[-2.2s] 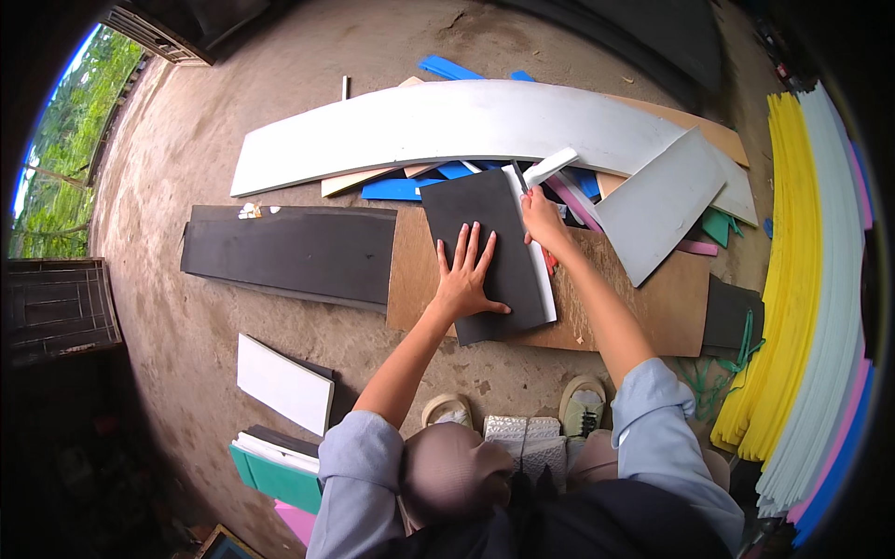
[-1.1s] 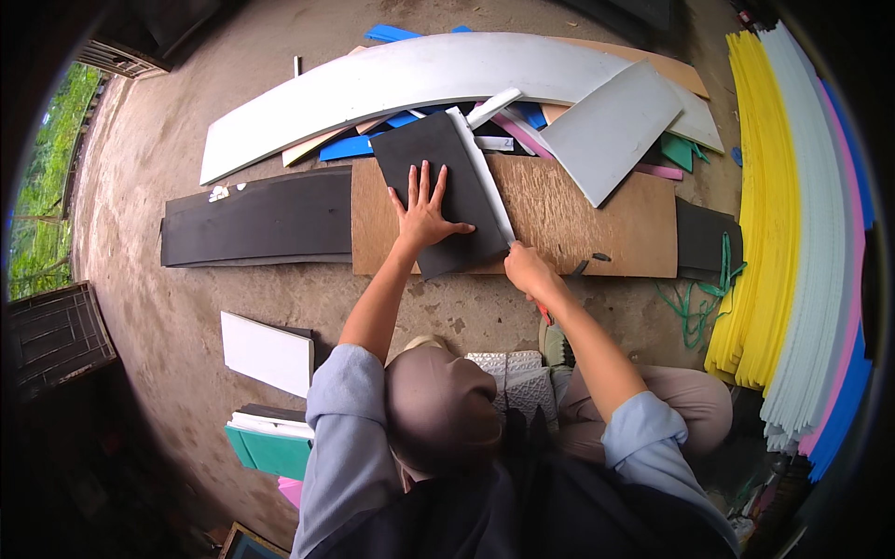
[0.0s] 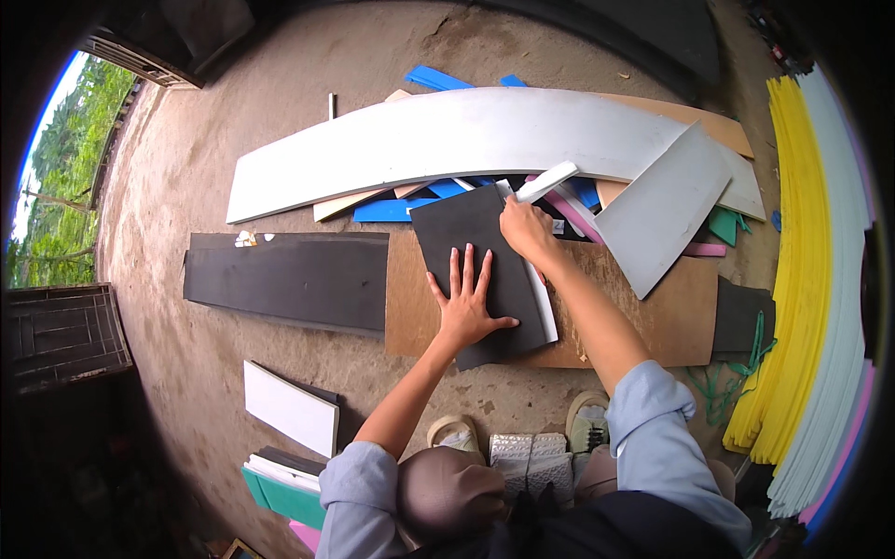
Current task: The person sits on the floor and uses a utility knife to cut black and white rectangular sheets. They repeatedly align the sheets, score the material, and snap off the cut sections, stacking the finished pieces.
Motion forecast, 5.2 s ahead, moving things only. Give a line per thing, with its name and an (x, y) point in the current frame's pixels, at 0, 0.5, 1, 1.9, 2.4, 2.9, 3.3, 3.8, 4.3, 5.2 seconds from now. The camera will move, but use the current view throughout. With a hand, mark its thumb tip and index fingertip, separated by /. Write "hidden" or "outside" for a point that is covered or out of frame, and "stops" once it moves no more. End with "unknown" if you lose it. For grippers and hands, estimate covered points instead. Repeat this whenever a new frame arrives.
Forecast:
red utility knife: (527, 242) (538, 280) (567, 377) (529, 229) (556, 336) (580, 332) (542, 271) (581, 255) (659, 254) (630, 301)
black rectangular template sheet: (480, 274) (480, 274) (480, 274) (480, 274) (480, 274) (480, 274) (478, 275) (429, 271) (411, 277) (411, 277)
short white foam sheet: (508, 270) (508, 270) (508, 270) (508, 270) (508, 270) (508, 270) (508, 270) (529, 265) (554, 303) (529, 344)
right hand: (508, 209)/(514, 210) (527, 260)/(527, 268) (554, 361)/(556, 357) (507, 208)/(514, 207) (540, 308)/(540, 309) (557, 316)/(566, 320) (522, 264)/(538, 252) (548, 251)/(569, 237) (646, 259)/(665, 236) (628, 315)/(639, 298)

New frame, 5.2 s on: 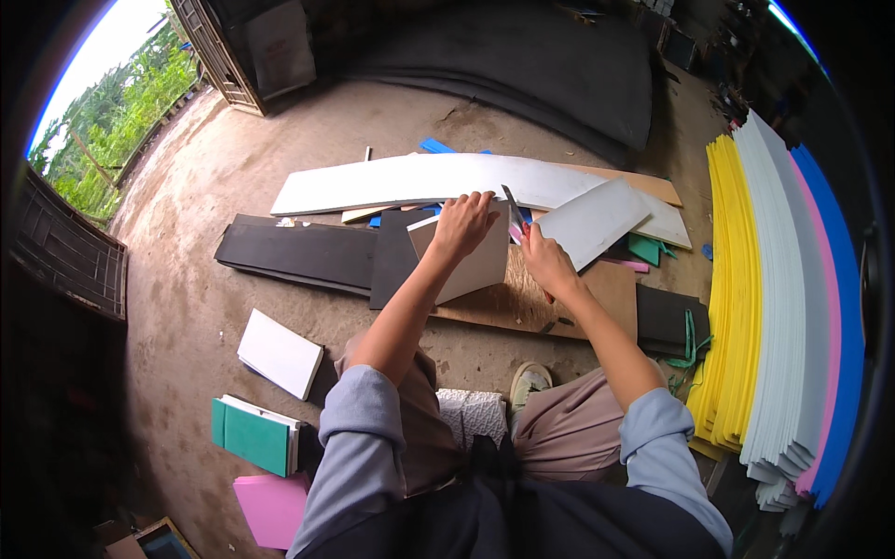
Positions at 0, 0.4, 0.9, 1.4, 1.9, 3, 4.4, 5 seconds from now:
red utility knife: (526, 233) (520, 236) (516, 237) (520, 249) (527, 286) (510, 342) (527, 224) (490, 278)
short white foam sheet: (466, 252) (468, 249) (464, 251) (466, 256) (468, 261) (463, 247) (375, 277) (371, 266)
left hand: (495, 216)/(486, 198) (498, 209)/(489, 206) (495, 212)/(486, 209) (496, 228)/(487, 216) (511, 234)/(502, 215) (502, 228)/(491, 217) (306, 233)/(301, 230) (316, 290)/(310, 283)
right hand: (524, 238)/(533, 236) (516, 244)/(527, 241) (512, 244)/(524, 242) (514, 246)/(524, 247) (517, 264)/(522, 263) (497, 325)/(504, 323) (522, 227)/(526, 222) (458, 277)/(461, 266)

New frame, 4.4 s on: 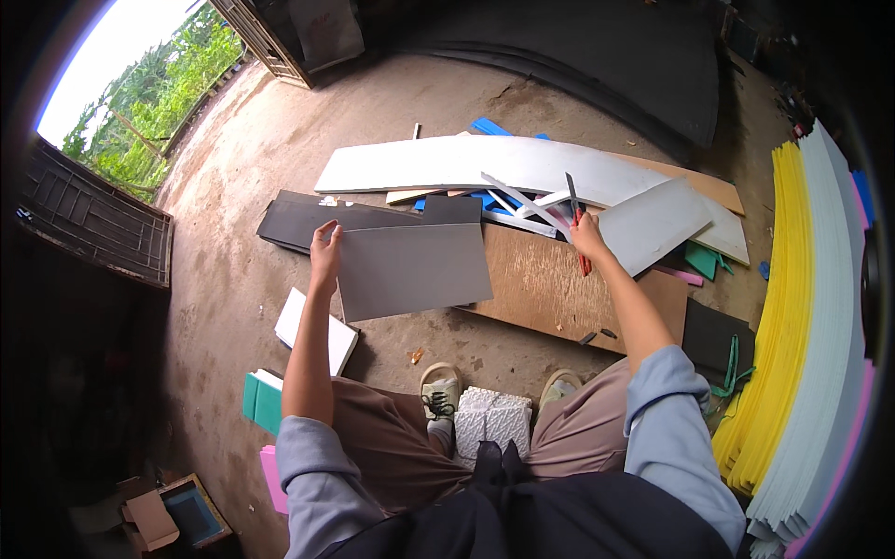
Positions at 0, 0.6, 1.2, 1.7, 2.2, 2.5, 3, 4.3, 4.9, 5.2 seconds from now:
red utility knife: (578, 224) (533, 278) (542, 280) (542, 280) (531, 276) (538, 279) (676, 317) (586, 269) (569, 275) (636, 285)
black rectangular template sheet: (452, 214) (452, 214) (452, 214) (452, 214) (452, 214) (452, 214) (452, 214) (440, 245) (418, 231) (485, 258)
short white foam sheet: (413, 268) (408, 258) (321, 314) (311, 340) stops
long white foam sheet: (650, 226) (650, 226) (650, 226) (650, 226) (650, 226) (650, 226) (640, 234) (558, 279) stops
left hand: (340, 224)/(336, 219) (348, 282)/(344, 273) (336, 370)/(326, 359) (338, 380)/(329, 374) (455, 300)/(451, 285) (448, 291)/(447, 279) (599, 263)/(575, 246) (439, 292)/(418, 280) (363, 258)/(356, 257) (407, 252)/(406, 247)
right hand: (572, 225)/(577, 221) (500, 273)/(505, 261) (362, 313)/(359, 300) (360, 334)/(356, 323) (543, 279)/(544, 262) (552, 295)/(554, 275) (671, 322)/(669, 317) (584, 281)/(586, 277) (572, 293)/(581, 276) (631, 298)/(644, 288)

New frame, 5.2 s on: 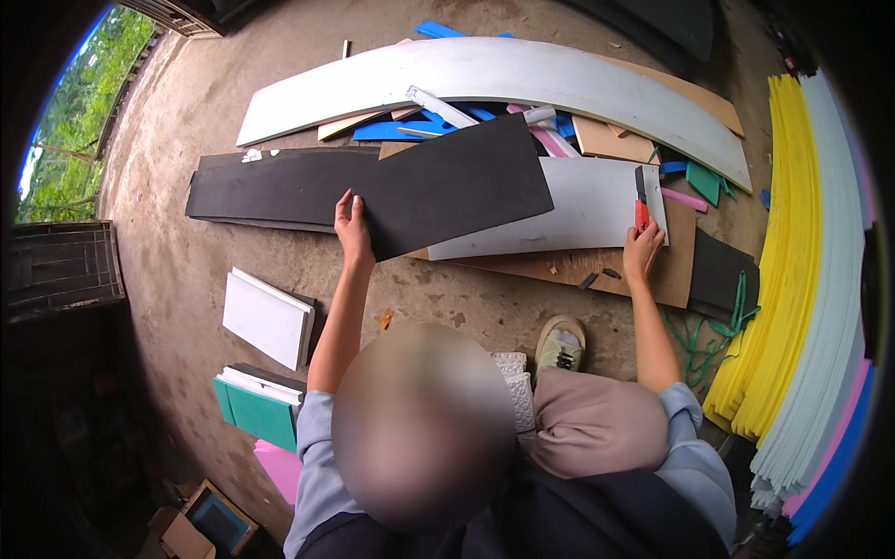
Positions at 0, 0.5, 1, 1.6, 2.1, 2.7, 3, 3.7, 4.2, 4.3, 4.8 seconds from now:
black rectangular template sheet: (450, 187) (505, 217) (511, 225) (487, 227) (482, 216) stops
long white foam sheet: (557, 208) (557, 208) (547, 210) (521, 205) (521, 205) (521, 205) (521, 205) (521, 205) (521, 205) (524, 206) (532, 207)
left hand: (350, 197)/(348, 190) (423, 207)/(407, 197) (424, 182)/(425, 178) (412, 229)/(399, 212) (413, 227)/(404, 202) (419, 231)/(411, 211) (423, 234)/(414, 211) (431, 236)/(417, 194) (427, 238)/(412, 189) (426, 236)/(409, 189) (414, 237)/(420, 205)
right hand: (634, 225)/(648, 213) (627, 227)/(645, 210) (587, 221)/(596, 198) (556, 234)/(568, 205) (554, 229)/(570, 203) (562, 226)/(574, 197) (567, 224)/(576, 195) (571, 226)/(578, 195) (571, 220)/(578, 202) (572, 218)/(578, 208) (562, 218)/(567, 211)

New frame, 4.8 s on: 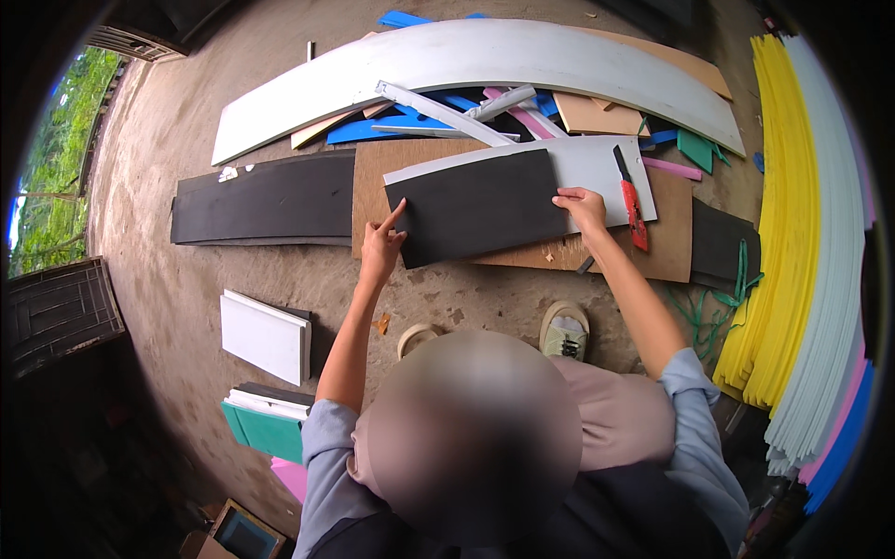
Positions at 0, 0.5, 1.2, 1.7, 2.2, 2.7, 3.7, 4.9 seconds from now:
red utility knife: (631, 200) (631, 200) (626, 187) (562, 180) (557, 179) (584, 252) (584, 181) (560, 172)
long white foam sheet: (522, 193) (527, 187) (543, 185) stops
left hand: (402, 236)/(405, 202) (401, 236)/(401, 203) (533, 258)/(525, 198) unknown
right hand: (554, 200)/(559, 192) (552, 199)/(559, 192) (618, 196)/(629, 178) (549, 180)/(560, 175) (545, 173)/(552, 169) (563, 218)/(562, 223) (567, 174)/(575, 174) (549, 167)/(553, 169)

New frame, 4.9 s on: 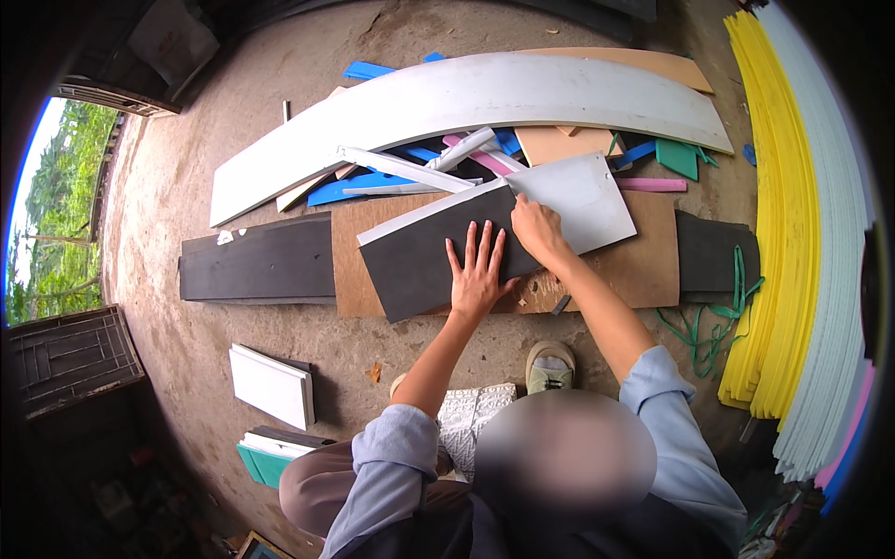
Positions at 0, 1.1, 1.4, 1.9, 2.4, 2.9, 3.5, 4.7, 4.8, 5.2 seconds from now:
red utility knife: (524, 214) (578, 335) (564, 256) (546, 240) (545, 231) (560, 236) (574, 231) (582, 263) (578, 273) (565, 289)
black rectangular template sheet: (447, 253) (447, 253) (447, 253) (317, 266) (301, 264) stops
long white foam sheet: (501, 228) (501, 228) (501, 228) (501, 228) (502, 230) (504, 235) (515, 236) (518, 239) (517, 243) (518, 252)
right hand: (518, 208)/(523, 208) (557, 302)/(560, 304) (552, 236)/(558, 239) (536, 222)/(543, 221) (539, 226)/(545, 228) (556, 231)/(562, 234) (566, 224)/(574, 219) (560, 228)/(565, 226) (557, 238)/(560, 234) (549, 267)/(554, 259)

